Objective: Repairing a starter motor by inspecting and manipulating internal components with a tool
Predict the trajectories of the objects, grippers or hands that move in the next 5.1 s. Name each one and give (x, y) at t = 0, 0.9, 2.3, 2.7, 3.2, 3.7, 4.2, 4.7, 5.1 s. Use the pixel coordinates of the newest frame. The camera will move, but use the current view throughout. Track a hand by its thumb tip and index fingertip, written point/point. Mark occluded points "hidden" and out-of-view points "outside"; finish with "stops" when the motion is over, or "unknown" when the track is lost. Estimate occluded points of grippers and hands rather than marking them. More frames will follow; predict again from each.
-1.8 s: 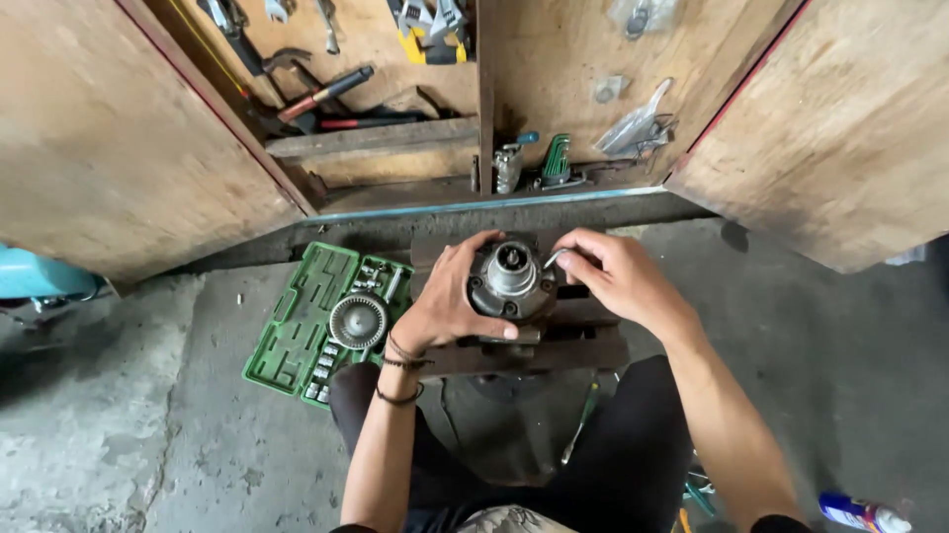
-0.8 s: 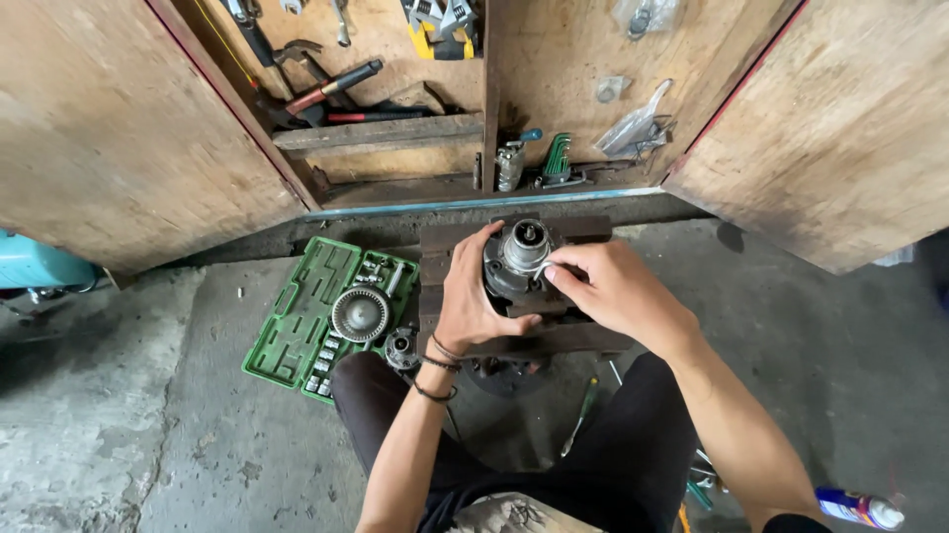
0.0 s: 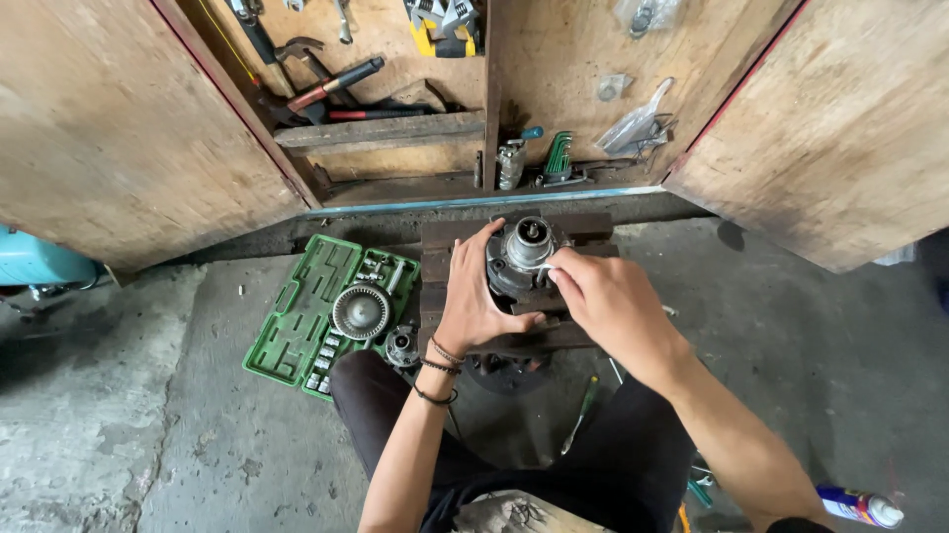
metal starter motor: (525, 265) (529, 265) (534, 248) (534, 247) (533, 265) (534, 261) (536, 257) (539, 264) (543, 264)
silver L-shaped hex key: (556, 268) (556, 268) (565, 266) (570, 269) (580, 282) (585, 260) (585, 259) (584, 258) (593, 253)
left hand: (542, 322)/(502, 219) (541, 322)/(504, 219) (574, 273)/(533, 210) (570, 276)/(531, 210) (570, 299)/(528, 230) (569, 288)/(561, 202) (565, 249)/(554, 224) (563, 258)/(556, 221) (567, 257)/(558, 222)
right hand: (559, 274)/(559, 281) (561, 272)/(555, 276) (601, 287)/(559, 244) (609, 284)/(563, 245) (602, 289)/(572, 271) (594, 263)/(613, 274) (585, 257)/(610, 276) (584, 253)/(615, 269) (586, 255)/(616, 261)

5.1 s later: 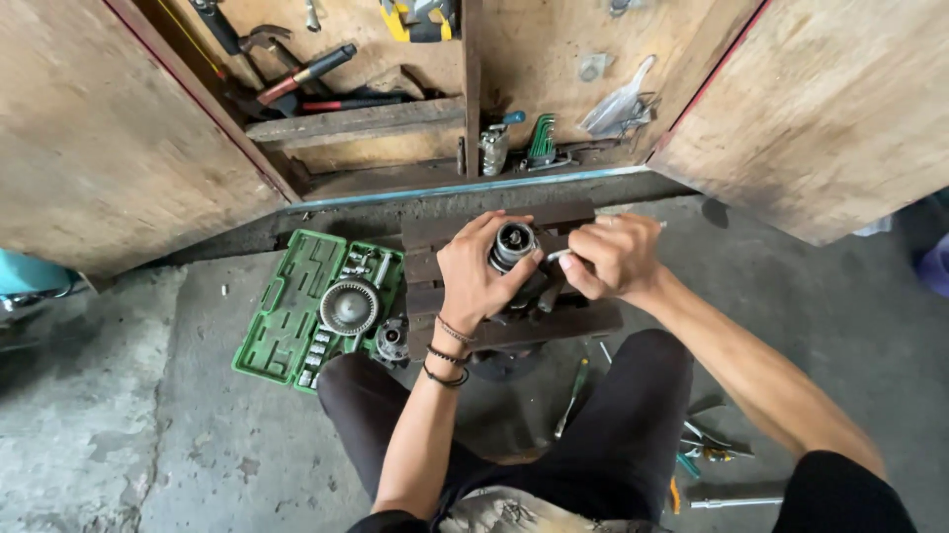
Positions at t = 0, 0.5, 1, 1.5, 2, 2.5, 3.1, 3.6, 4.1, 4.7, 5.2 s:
silver L-shaped hex key: (566, 253) (565, 245) (563, 242) (570, 223) (524, 281) (525, 278) (530, 272) (540, 288) (541, 294) (535, 295) (540, 281)
left hand: (540, 259)/(529, 223) (541, 255)/(526, 213) (506, 316)/(508, 216) (510, 318)/(512, 220) (505, 316)/(509, 219) (499, 251)/(519, 217) (532, 278)/(522, 229) (565, 241)/(542, 225) (535, 225)/(532, 240) (527, 242)/(528, 242) (521, 241)/(520, 240)
right hand: (559, 256)/(590, 261) (572, 246)/(591, 262) (563, 249)/(583, 248) (579, 222)/(598, 236) (521, 290)/(540, 297) (529, 288)/(550, 300) (537, 283)/(549, 291) (544, 310)/(553, 305) (559, 284)/(581, 326) (553, 288)/(578, 320) (562, 268)/(584, 289)

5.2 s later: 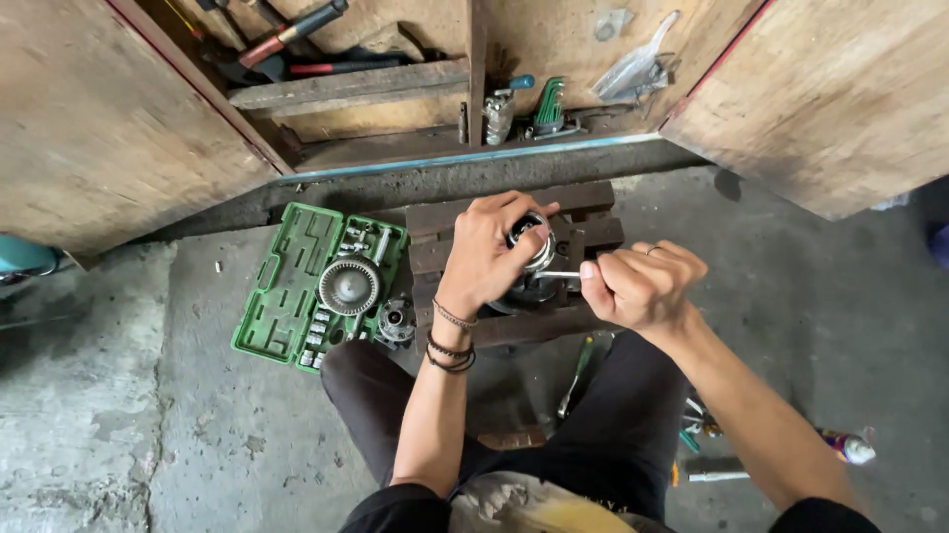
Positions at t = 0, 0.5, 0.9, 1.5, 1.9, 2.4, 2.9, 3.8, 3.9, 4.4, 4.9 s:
metal starter motor: (526, 261) (526, 252) (524, 260) (523, 256) (522, 261) (524, 262) (529, 261) (532, 260) (533, 261) (547, 242) (535, 252)
silver L-shaped hex key: (568, 275) (564, 261) (561, 265) (553, 259) (553, 260) (558, 261) (597, 230) (584, 236) (587, 236) (603, 240) (590, 234)
left hand: (548, 232)/(546, 230) (563, 238)/(548, 216) (559, 252)/(570, 217) (553, 241)/(566, 208) (558, 244)/(568, 211) (569, 243)/(573, 213) (511, 189)/(565, 171) (548, 202)/(561, 194) (570, 206)/(559, 185) (602, 209)/(581, 206) (599, 221)/(585, 229)
right hand: (594, 262)/(615, 283) (579, 261)/(617, 276) (576, 274)/(608, 281) (568, 269)/(609, 287) (565, 270)/(603, 282) (571, 276)/(603, 297) (615, 241)/(627, 254) (600, 252)/(620, 265) (603, 251)/(622, 260) (604, 258)/(607, 245) (613, 263)/(601, 238)

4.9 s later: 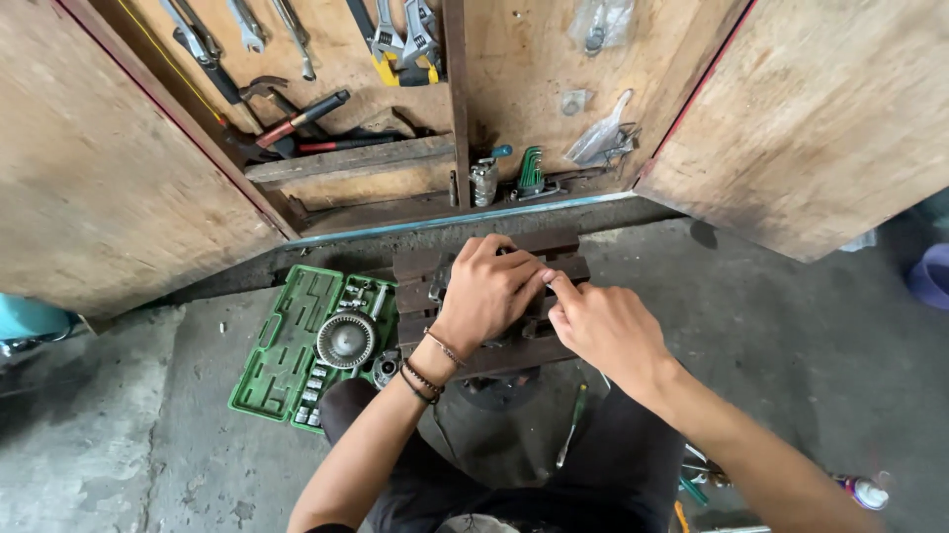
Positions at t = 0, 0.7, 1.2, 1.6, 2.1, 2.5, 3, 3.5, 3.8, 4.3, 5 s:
metal starter motor: (497, 296) (494, 303) (491, 287) (491, 290) (492, 288) (489, 288) (487, 296) (489, 291) (493, 285) (493, 273) (499, 277)
silver L-shaped hex key: (550, 278) (564, 294) (544, 283) (545, 284) (541, 277) (538, 271) (542, 265) (574, 214) (534, 286) (520, 287) (520, 305)
left hand: (549, 268)/(541, 275) (551, 269)/(544, 267) (527, 259)/(499, 244) (514, 273)/(505, 263) (513, 273)/(504, 267) (511, 273)/(501, 259) (491, 329)/(438, 227) (497, 340)/(461, 249) (522, 328)/(454, 257) (529, 309)/(452, 260) (534, 315)/(455, 266)
right hand: (571, 304)/(561, 282) (579, 307)/(569, 298) (548, 291)/(558, 293) (553, 285)/(565, 294) (559, 279)/(566, 283) (550, 279)/(561, 278) (552, 271)/(570, 278) (585, 229)/(602, 240) (542, 299)/(551, 313) (529, 295)/(538, 307) (531, 312)/(541, 317)

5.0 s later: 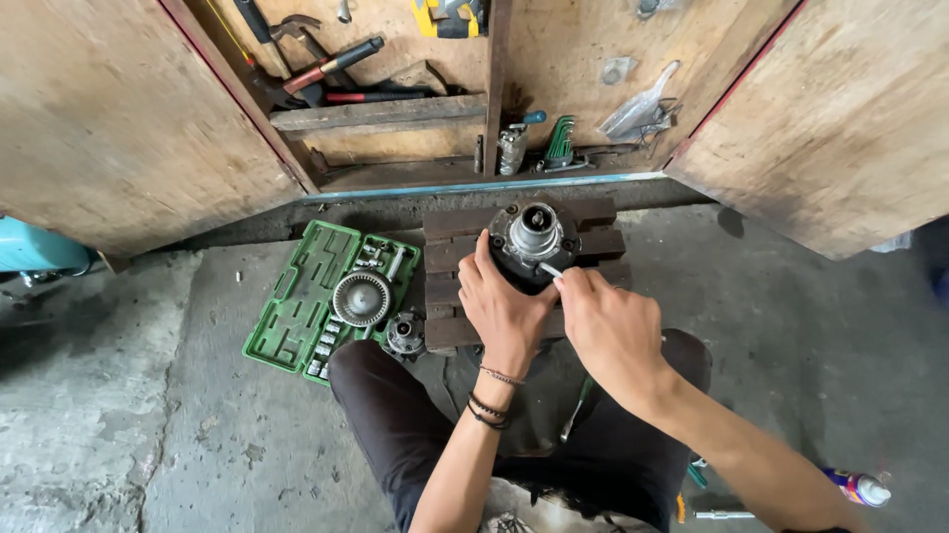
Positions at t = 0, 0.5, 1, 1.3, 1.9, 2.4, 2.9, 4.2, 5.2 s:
silver L-shaped hex key: (555, 272) (568, 262) (565, 260) (560, 260) (542, 289) (569, 265) (568, 257) (565, 262) (575, 254)
left hand: (562, 287)/(486, 231) (562, 296)/(482, 226) (535, 270)/(512, 175) (544, 188)/(571, 192) (567, 203)/(557, 214) (566, 209)/(559, 211) (572, 217)/(563, 215) (581, 235)/(562, 222) (586, 213)/(550, 207)
right hand: (566, 281)/(574, 286) (575, 270)/(589, 298) (575, 273)/(584, 285) (570, 271)/(584, 278) (548, 316)/(562, 321) (582, 272)/(589, 280) (583, 270)/(580, 261) (574, 285)/(572, 268) (604, 277)/(579, 244)

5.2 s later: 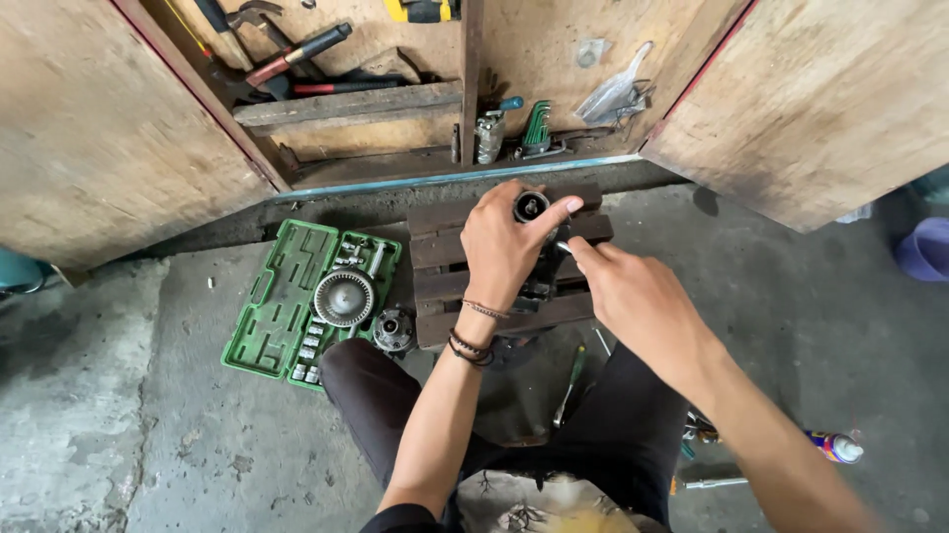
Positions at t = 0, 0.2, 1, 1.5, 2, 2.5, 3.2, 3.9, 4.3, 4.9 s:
metal starter motor: (528, 243) (530, 241) (532, 252) (546, 270) (545, 264) (546, 262) (547, 268) (549, 269) (550, 265) (551, 262)
silver L-shaped hex key: (566, 247) (570, 243) (589, 257) (586, 276) (575, 254) (573, 244) (581, 228) (583, 257) (602, 252) (625, 220)
left hand: (577, 207)/(540, 201) (577, 202)/(538, 198) (557, 235)/(551, 222) (574, 264)/(570, 249) (569, 263)/(565, 223) (569, 254)/(570, 210) (561, 241)/(568, 216) (564, 238)/(574, 214) stops
right hand: (596, 270)/(569, 237) (600, 260)/(559, 232) (612, 263)/(634, 287) (595, 250)/(609, 257) (568, 221)/(585, 222) (571, 216)/(581, 206) (574, 229)/(571, 209) (577, 261)/(578, 259) (608, 251)/(590, 243) (617, 204)/(602, 211)

